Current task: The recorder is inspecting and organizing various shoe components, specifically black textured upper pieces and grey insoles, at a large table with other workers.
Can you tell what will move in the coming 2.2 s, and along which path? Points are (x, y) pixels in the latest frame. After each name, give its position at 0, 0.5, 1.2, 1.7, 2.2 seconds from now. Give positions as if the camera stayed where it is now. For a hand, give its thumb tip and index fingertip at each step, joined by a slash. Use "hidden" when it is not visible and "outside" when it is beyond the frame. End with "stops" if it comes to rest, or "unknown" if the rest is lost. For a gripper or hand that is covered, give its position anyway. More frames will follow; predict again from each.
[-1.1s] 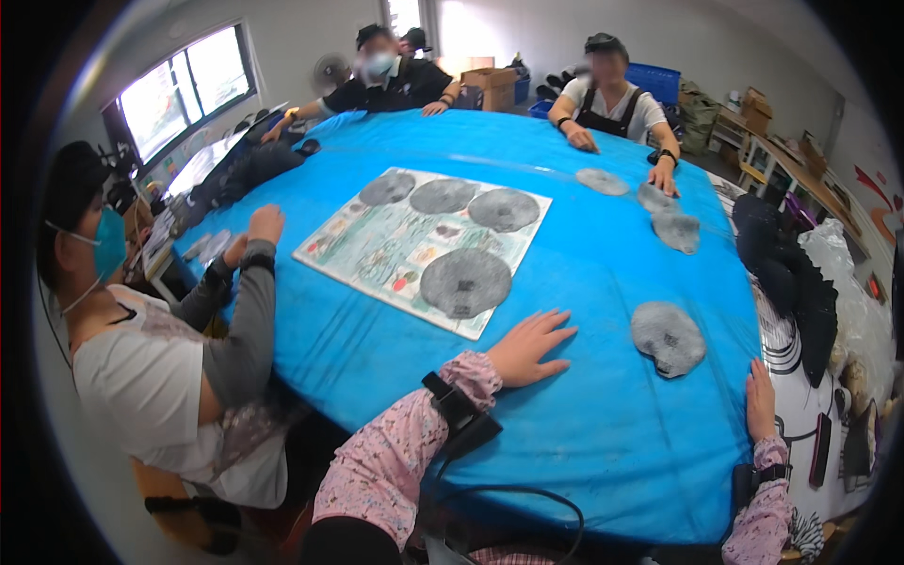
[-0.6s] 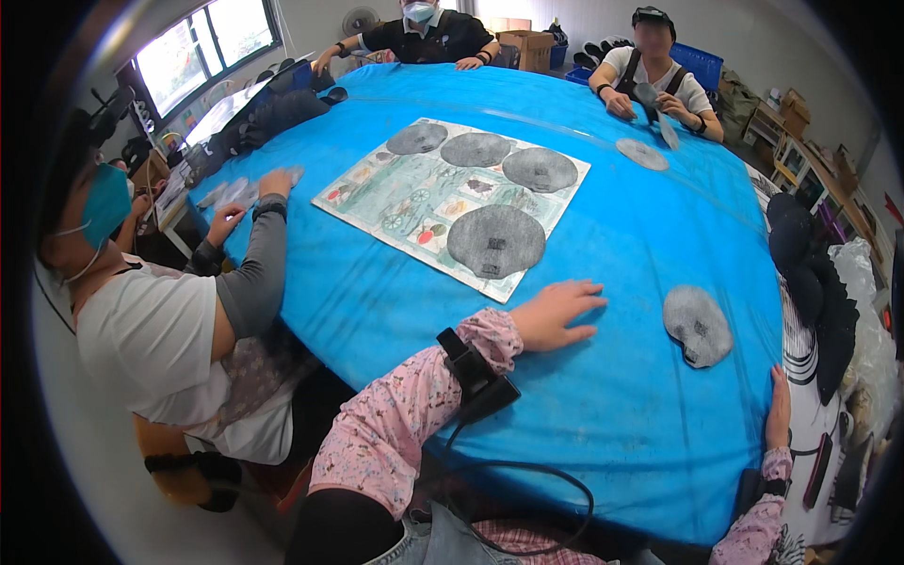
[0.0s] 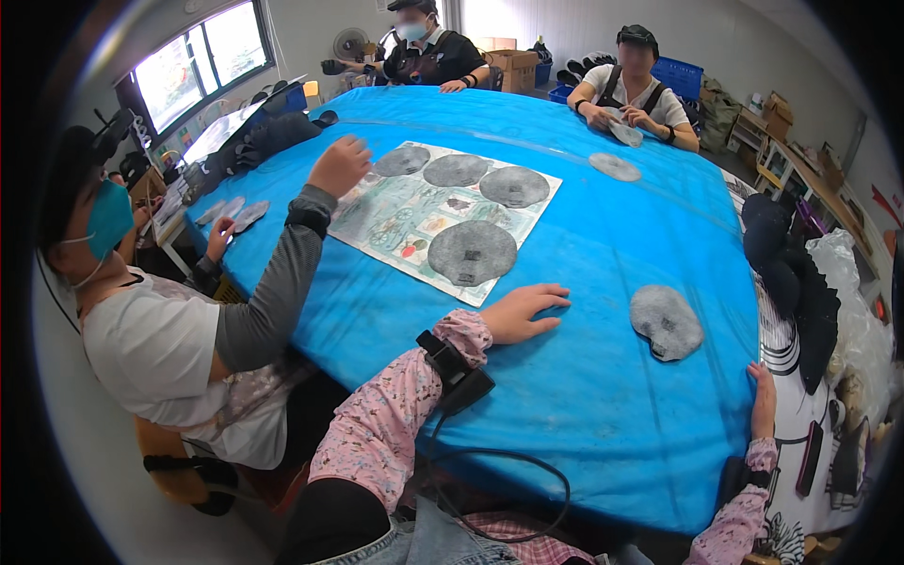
grey round fabric piece with notched edge: (665, 322) (665, 322) (665, 322) (673, 291) (609, 250)
left hand: (555, 320)/(568, 300) (542, 399)/(549, 391) (546, 343)/(551, 323) (573, 308)/(583, 282) (553, 272)/(553, 256)
right hand: (766, 372)/(752, 366) (782, 376)/(759, 381) (717, 356)/(719, 351) (700, 301)/(690, 289) (651, 285)/(639, 260)

